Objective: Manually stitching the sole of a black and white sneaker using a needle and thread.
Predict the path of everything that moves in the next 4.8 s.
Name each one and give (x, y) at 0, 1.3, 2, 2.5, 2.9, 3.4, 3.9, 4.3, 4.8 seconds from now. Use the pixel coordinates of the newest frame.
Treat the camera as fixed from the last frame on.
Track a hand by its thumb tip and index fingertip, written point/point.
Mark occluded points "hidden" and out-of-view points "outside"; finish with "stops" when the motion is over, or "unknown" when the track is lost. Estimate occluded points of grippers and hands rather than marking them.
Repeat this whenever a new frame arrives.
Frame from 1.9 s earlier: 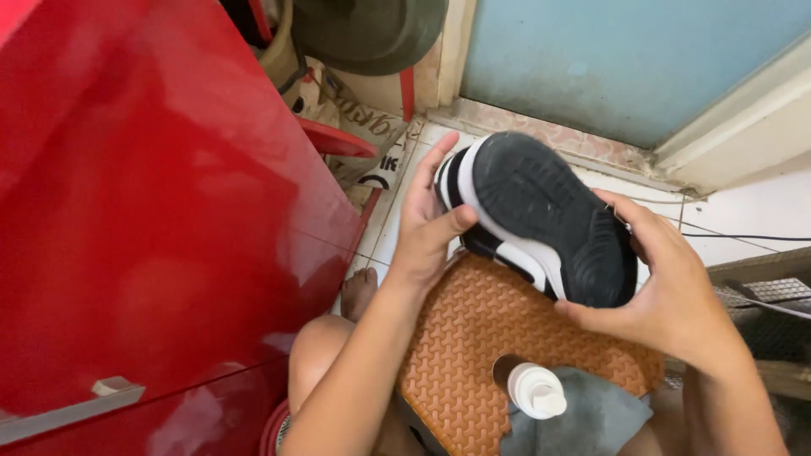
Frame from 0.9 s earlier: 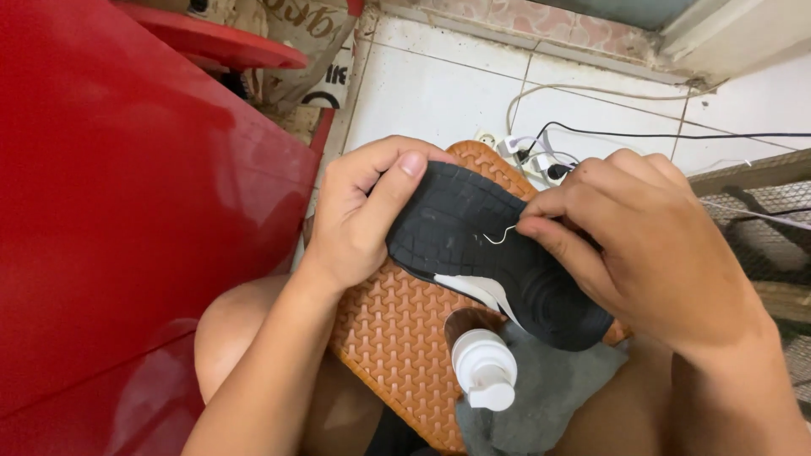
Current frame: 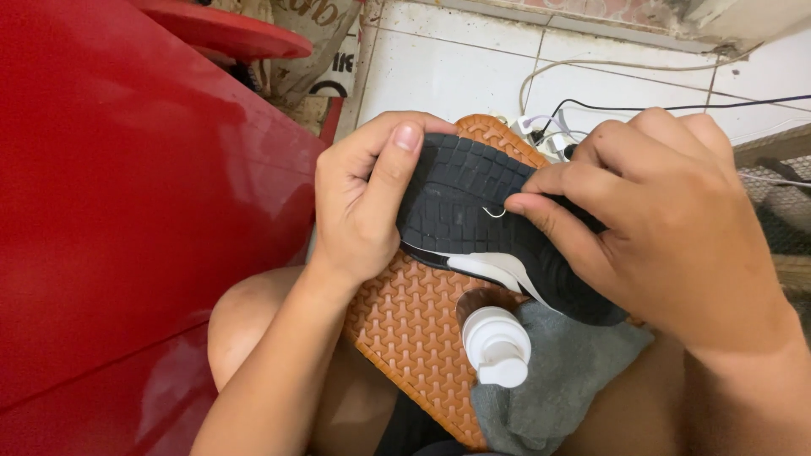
thin metal hooked needle tool: (608, 198) (634, 188) (617, 192) (620, 192) (637, 194) (627, 188) (619, 195) (624, 191) (631, 213)
left hand: (408, 128)/(454, 138) (473, 193)/(480, 161) (399, 130)/(415, 163) (451, 155)/(440, 135) (456, 150)/(447, 137) (483, 212)/(481, 198) (418, 142)/(426, 162) (434, 142)/(436, 157) (459, 159)/(444, 132)
right hand: (513, 196)/(538, 189) (524, 184)/(544, 183) (515, 194)/(529, 197) (511, 192)/(530, 194) (529, 175)/(556, 191) (515, 192)/(535, 191) (526, 192)/(542, 207) (522, 205)/(544, 209) (519, 198)/(538, 223)

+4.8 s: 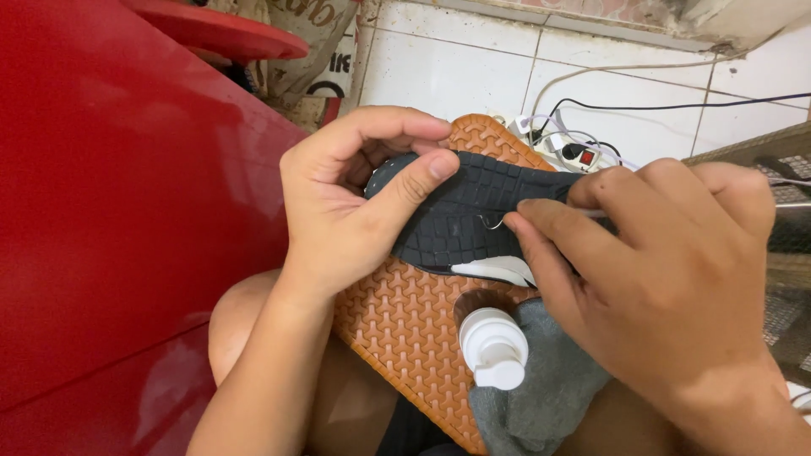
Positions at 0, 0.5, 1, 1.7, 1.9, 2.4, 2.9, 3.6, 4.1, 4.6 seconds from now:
right hand: (515, 198)/(534, 224) (514, 199)/(532, 217) (516, 200)/(532, 219) (515, 198)/(533, 217) (515, 197)/(536, 215) (514, 189)/(541, 211) (520, 201)/(534, 217) (526, 186)/(545, 228) (520, 198)/(539, 229) (526, 193)/(550, 227)

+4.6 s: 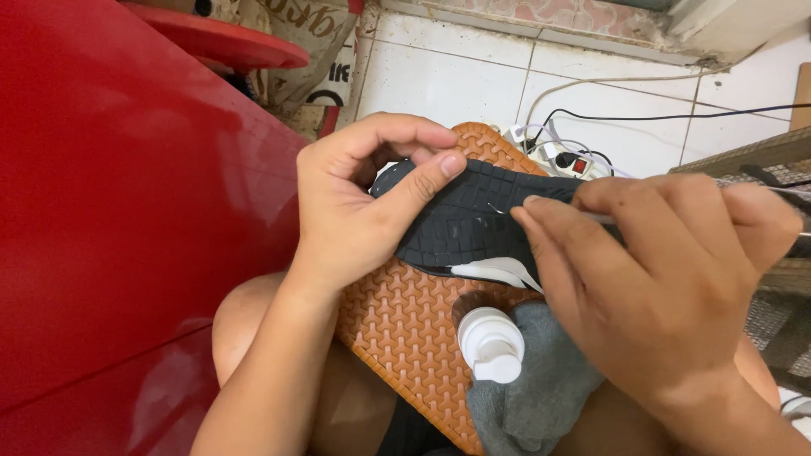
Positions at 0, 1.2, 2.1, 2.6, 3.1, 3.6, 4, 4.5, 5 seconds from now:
black and white sneaker: (499, 228) (506, 243) (510, 252) (512, 253) (491, 266) (496, 246) (504, 251) (510, 241) (507, 257)
thin metal hooked needle tool: (627, 222) (567, 208) (565, 213) (567, 218) (550, 235) (581, 225) (590, 231) (598, 218) (627, 207)
left hand: (459, 157)/(450, 141) (381, 117)/(373, 79) unknown
right hand: (523, 193)/(546, 226) (504, 249)/(515, 178) (503, 253)/(506, 180) (500, 257)/(499, 181) (488, 273)/(483, 201) (511, 255)/(511, 180) (510, 259)/(513, 187) (521, 259)/(517, 181) (565, 210)/(561, 202)

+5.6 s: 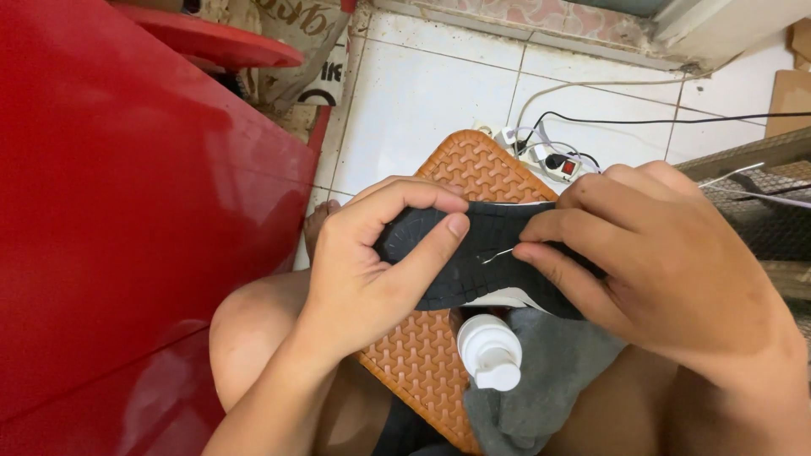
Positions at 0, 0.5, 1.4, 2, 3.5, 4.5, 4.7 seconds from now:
black and white sneaker: (497, 256) (501, 249) (502, 241) (502, 242) (507, 234) stops
thin metal hooked needle tool: (621, 212) (625, 220) (620, 231) (624, 240) (620, 228) stops
left hand: (458, 218)/(461, 209) (461, 211)/(462, 203) (459, 204)/(458, 198) (462, 206)/(461, 202) (475, 230)/(472, 229) (448, 195)/(434, 224) (444, 193)/(452, 182)
right hand: (524, 250)/(532, 238) (525, 242)/(552, 236) (528, 229)/(551, 236) (525, 233)/(545, 238) (516, 220)/(524, 220) (522, 239)/(534, 234) (520, 234)/(535, 231)

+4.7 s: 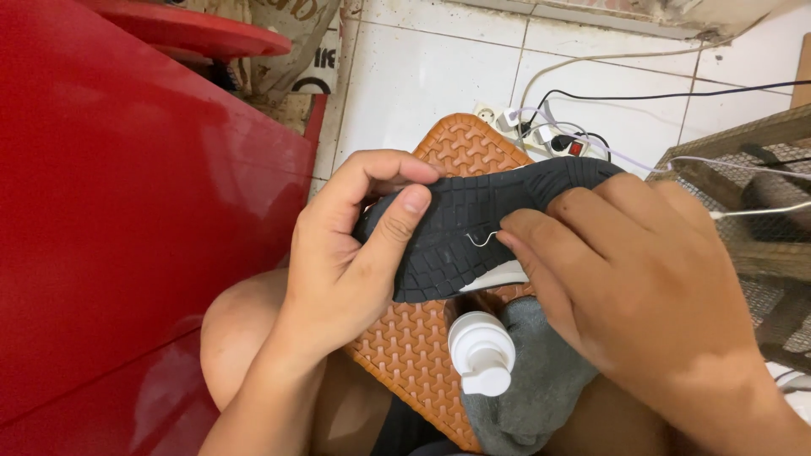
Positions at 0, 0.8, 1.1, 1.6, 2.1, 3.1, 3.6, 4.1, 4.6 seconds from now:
black and white sneaker: (492, 228) (495, 228) (501, 228) (510, 216) (503, 211) (498, 207) (501, 208) (486, 229) (489, 255)
thin metal hooked needle tool: (621, 224) (618, 230) (623, 246) (647, 252) (626, 240) (642, 220) (624, 217) (635, 188) (628, 196)
left hand: (419, 190)/(429, 177) (430, 192)/(432, 185) (426, 189)/(435, 200) (420, 185)/(436, 195) (418, 184)/(433, 192) (410, 180)/(424, 191) (464, 230)/(462, 192) (422, 203)/(426, 203) (454, 233)/(448, 203)
right hand: (507, 230)/(524, 227) (511, 234)/(512, 225) (531, 250)/(520, 235) (531, 234)/(530, 228) (513, 230)/(512, 226) (528, 200)/(533, 207) (506, 207)/(507, 214) (527, 193)/(529, 191) (513, 208)/(515, 208)

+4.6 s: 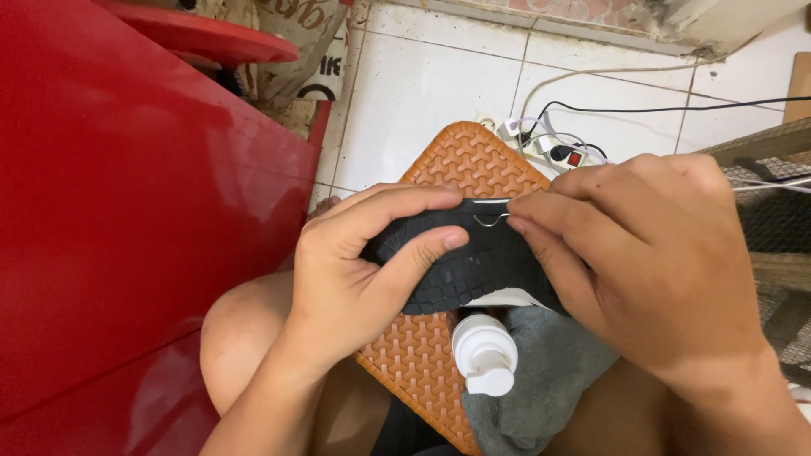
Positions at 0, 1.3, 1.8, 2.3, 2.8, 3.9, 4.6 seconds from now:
black and white sneaker: (494, 256) (501, 260) (501, 259) (502, 258) (500, 259) (505, 258) (511, 250)
thin metal hooked needle tool: (627, 200) (634, 240) (628, 244) (629, 259) (629, 258) (628, 262) (633, 269)
left hand: (461, 233)/(456, 205) (411, 185)/(395, 159) (437, 200)/(433, 193) (444, 203)/(435, 201) (443, 199)/(434, 203) (437, 188)/(427, 204) (440, 188)/(428, 208)
right hand: (517, 211)/(520, 211) (535, 266)/(524, 266) (513, 288)/(521, 270) (505, 279)/(537, 275) (509, 275)/(547, 280) (508, 275)/(532, 271) (507, 265)/(528, 260)

